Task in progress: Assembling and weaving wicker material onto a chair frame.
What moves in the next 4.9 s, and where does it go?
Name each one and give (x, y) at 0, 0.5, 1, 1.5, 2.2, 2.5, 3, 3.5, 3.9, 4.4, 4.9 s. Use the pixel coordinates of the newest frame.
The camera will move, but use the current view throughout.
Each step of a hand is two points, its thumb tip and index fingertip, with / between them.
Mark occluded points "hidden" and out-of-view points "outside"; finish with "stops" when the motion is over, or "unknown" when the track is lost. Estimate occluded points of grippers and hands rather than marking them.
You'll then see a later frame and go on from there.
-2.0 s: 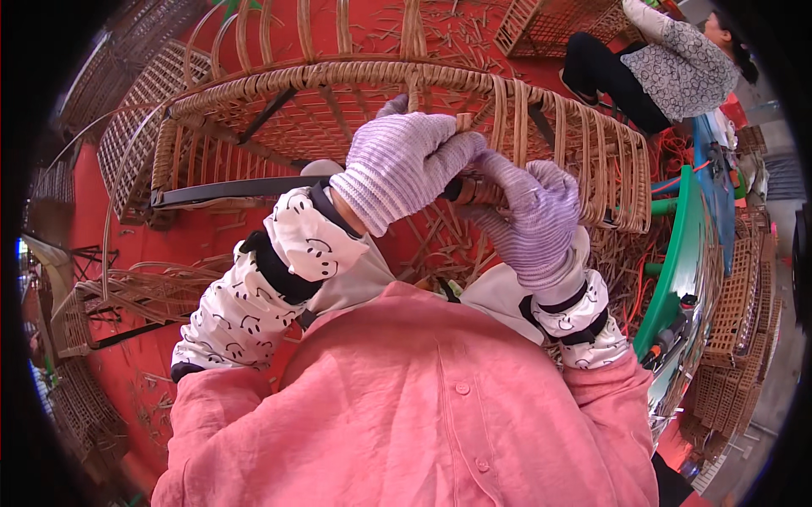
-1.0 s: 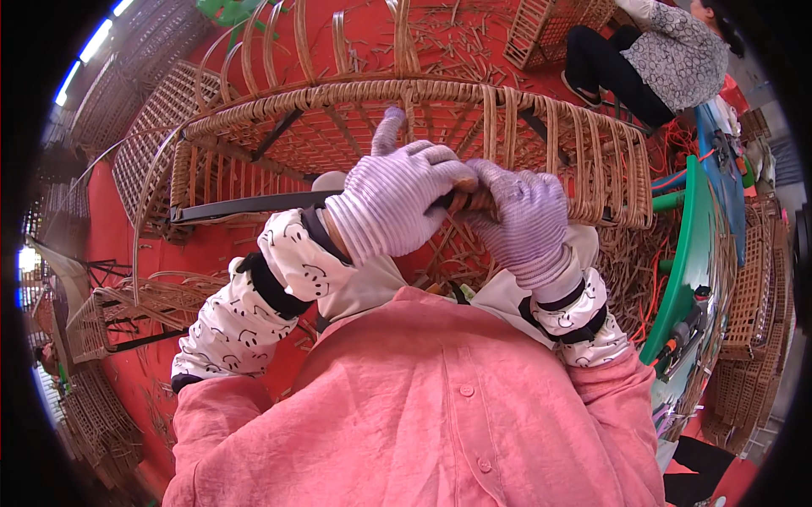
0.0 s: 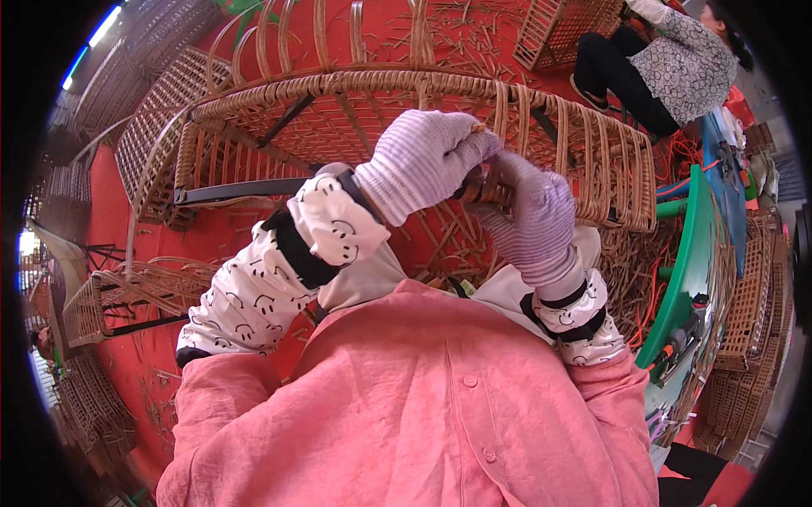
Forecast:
wicker chair frame: (381, 127) (359, 133) (407, 135) (403, 134) (407, 128) (380, 132) (409, 136) (500, 136) (527, 145) (535, 133) (539, 132)
tan wicker strip: (477, 129) (474, 194) (478, 204) (472, 199) (490, 197) (483, 227) (543, 202) hidden hidden hidden hidden
left hand: (478, 143)/(479, 142) (471, 145)/(475, 139) (470, 183)/(471, 178) (442, 270)/(439, 252) (422, 204)/(473, 189) (468, 186)/(487, 173) (506, 219)/(503, 229) (443, 258)/(449, 248) (416, 238)/(430, 223) (421, 141)/(430, 138) (448, 165)/(432, 147)
right hand: (470, 208)/(485, 165) (459, 208)/(473, 181) (468, 215)/(473, 191) (464, 210)/(471, 180) (472, 217)/(481, 160) (473, 213)/(486, 160) (477, 206)/(483, 164) (455, 217)/(461, 194) (447, 190)/(467, 180) (429, 173)/(447, 169) (422, 158)/(442, 147)

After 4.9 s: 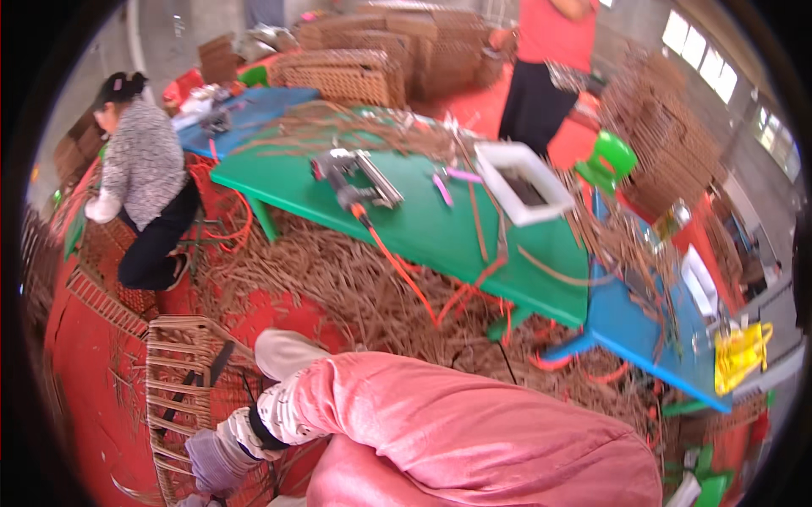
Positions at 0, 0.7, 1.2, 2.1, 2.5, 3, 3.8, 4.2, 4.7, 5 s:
wicker chair frame: (188, 399) (178, 392) (185, 466) outside (194, 472) (191, 469) (193, 496) (196, 500) (191, 459) (208, 460)
left hand: (217, 501)/(210, 506) outside outside (263, 499)/(264, 502) (207, 503)/(200, 495) (220, 492)/(218, 491) (230, 496)/(216, 492) (235, 504)/(224, 502) (235, 506)/(227, 506) outside
right hand: (228, 493)/(217, 477) (212, 494)/(203, 482) (223, 479)/(214, 470) (239, 488)/(218, 467) (241, 480)/(220, 467) (240, 489)/(224, 471) (241, 490)/(223, 468) (243, 491)/(224, 472) (223, 375)/(202, 354) (369, 191)/(359, 184)

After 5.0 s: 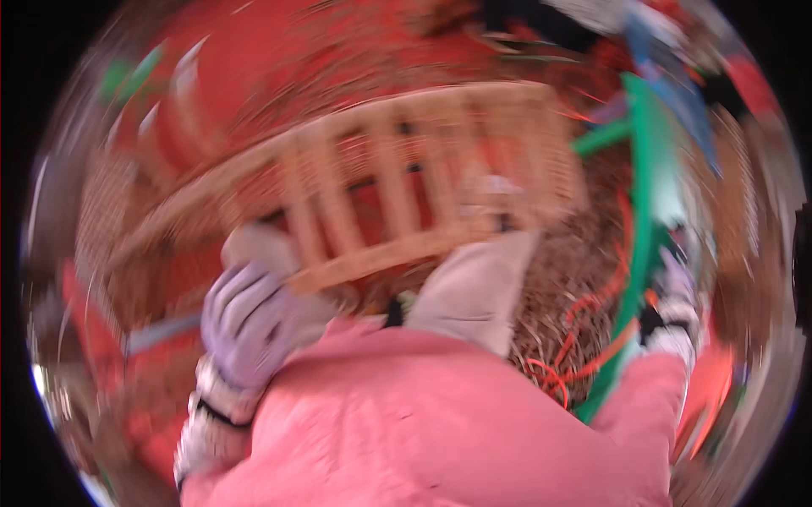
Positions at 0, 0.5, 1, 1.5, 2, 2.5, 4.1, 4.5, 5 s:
wicker chair frame: (324, 196) (235, 249) (201, 264) (198, 259) (185, 276) (190, 231) (222, 192) (227, 201) (216, 231)
gray pneumatic staple gun: (672, 253) (691, 236) (565, 212) (437, 279) (398, 303) (551, 258) (654, 298) stops
tan wicker strip: (290, 276) (285, 308) (286, 305) (276, 296) (265, 287) (253, 275) stops
tan wicker strip: (213, 88) (213, 88) (213, 88) (213, 88) (213, 88) (213, 88) (213, 88) (213, 88) (214, 107)
left hand: (288, 304)/(285, 296) (302, 316)/(298, 312) (317, 308)/(311, 306) (318, 314)/(308, 304) (304, 306)/(262, 272) (308, 280)/(281, 235) unknown
right hand: (656, 272)/(660, 256) (691, 244)/(688, 238) (589, 319)/(576, 268) (485, 360)/(415, 317) (442, 377)/(363, 340) (537, 392)/(547, 354) (365, 227)/(345, 171) (372, 225)/(360, 171) (374, 249)/(357, 205)

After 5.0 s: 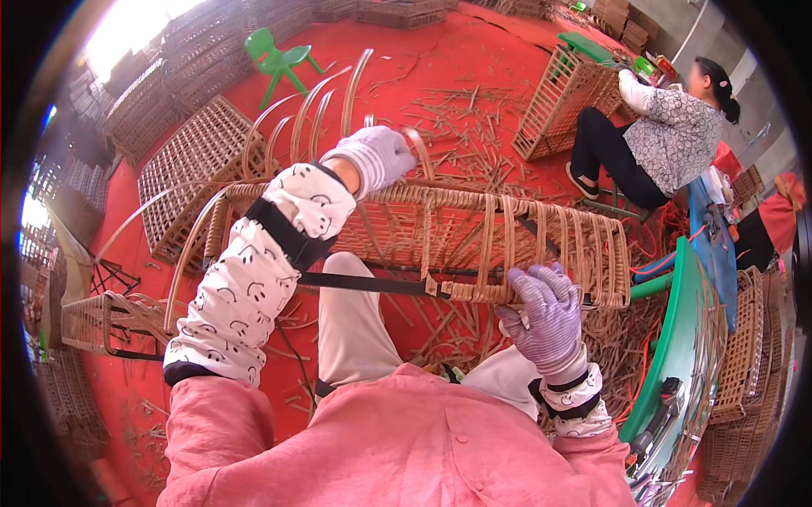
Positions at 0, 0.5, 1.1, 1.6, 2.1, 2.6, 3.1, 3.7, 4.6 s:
wicker chair frame: (412, 238) (435, 251) (447, 246) (434, 241) (367, 232) (414, 227) (414, 227) (395, 219) (384, 223)
tan wicker strip: (419, 150) (476, 138) (446, 302) (446, 297) (456, 253) (475, 314) (442, 280) (441, 280) (424, 270)
left hand: (405, 161)/(394, 160) (473, 222)/(466, 207) (444, 242)/(458, 226) (446, 216)/(445, 203) (455, 260)/(435, 237) (443, 315)/(450, 298) (404, 253)/(404, 246) (421, 267)/(409, 271) (429, 236)/(430, 250)
right hand: (502, 308)/(513, 274) (512, 296)/(522, 268) (435, 294)/(431, 327) (424, 323)/(422, 336) (459, 228)/(444, 223) (456, 303)/(438, 321) (428, 300)/(429, 301) (434, 231)/(413, 235) (449, 251)/(464, 268)

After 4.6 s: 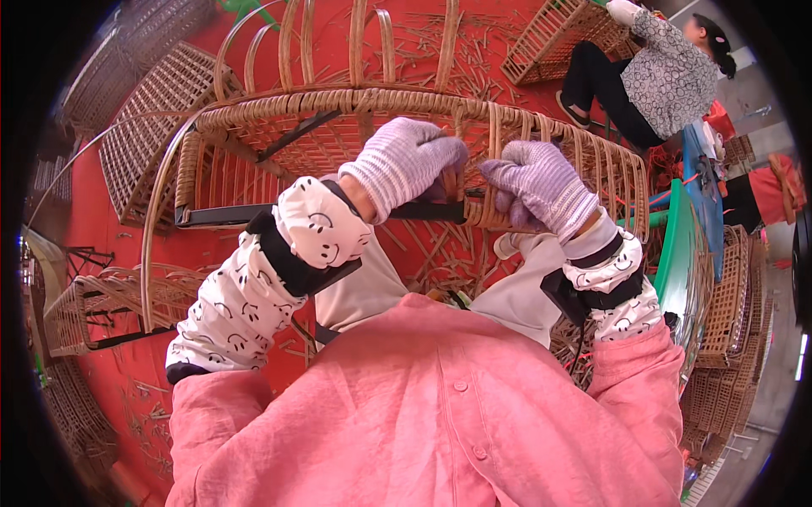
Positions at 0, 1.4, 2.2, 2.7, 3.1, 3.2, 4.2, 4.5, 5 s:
wicker chair frame: (412, 127) (411, 151) (425, 146) (411, 153) (413, 145) (428, 141) (509, 166) (530, 168) (520, 173)
tan wicker strip: (452, 184) (470, 226) (451, 214) (450, 215) (454, 202) (456, 201) hidden hidden hidden
left hand: (459, 145)/(455, 162) (433, 229)/(430, 214) (446, 198)/(434, 195) (430, 247)/(435, 215) (435, 230)/(439, 206) (442, 225)/(444, 205) (431, 240)/(439, 226) (421, 248)/(425, 235) (417, 233)/(416, 224)
right hand: (480, 163)/(494, 182) (450, 227)/(450, 199) (446, 221)/(456, 191) (445, 226)/(455, 190) (446, 219)/(459, 181) (459, 216)/(473, 179) (568, 210)/(597, 178) (665, 285)/(676, 289) (667, 347)/(664, 352)

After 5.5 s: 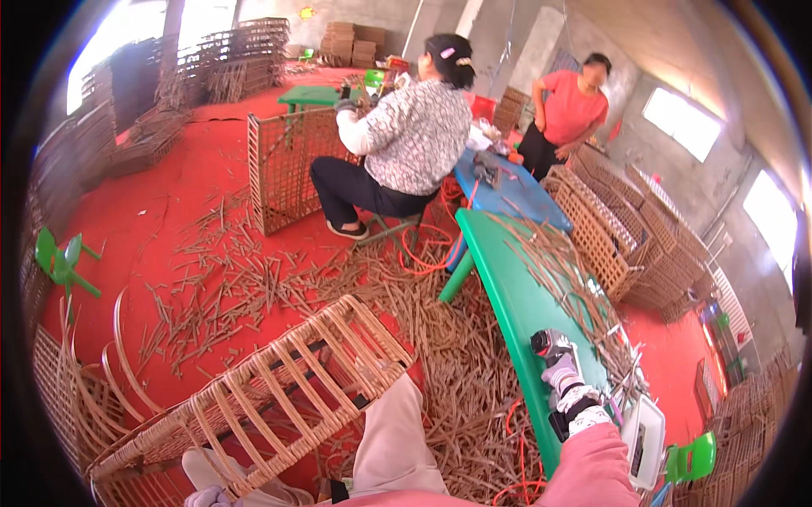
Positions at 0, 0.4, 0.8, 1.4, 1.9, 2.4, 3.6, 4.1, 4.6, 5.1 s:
wicker chair frame: (247, 418) (235, 424) (178, 428) (174, 436) (167, 439) (167, 443) (190, 413) (200, 408) stops
gray pneumatic staple gun: (556, 355) (549, 337) (201, 450) (179, 475) (175, 465) (185, 485) (555, 341) (532, 398) stops
tan wicker strip: (124, 355) (124, 355) (124, 355) (124, 355) (124, 355) (124, 355) (124, 355) (124, 355) (175, 389) (212, 490)
left hand: (234, 501)/(224, 499) (238, 493)/(229, 493) (229, 480)/(221, 476) (240, 488)/(229, 477) (231, 479)/(184, 441) (237, 477)/(182, 433) (245, 456)/(212, 434) (188, 409)/(163, 380) (196, 401)/(190, 380) (180, 417)/(168, 382)
right hand: (546, 373)/(565, 355) (540, 343)/(547, 327) (391, 452)/(379, 422) (324, 478)/(301, 458) (313, 480)/(288, 459) (299, 489)/(277, 468) (551, 347)/(569, 339) (314, 411)/(292, 387) (267, 414)/(250, 390) (203, 465)/(225, 488)

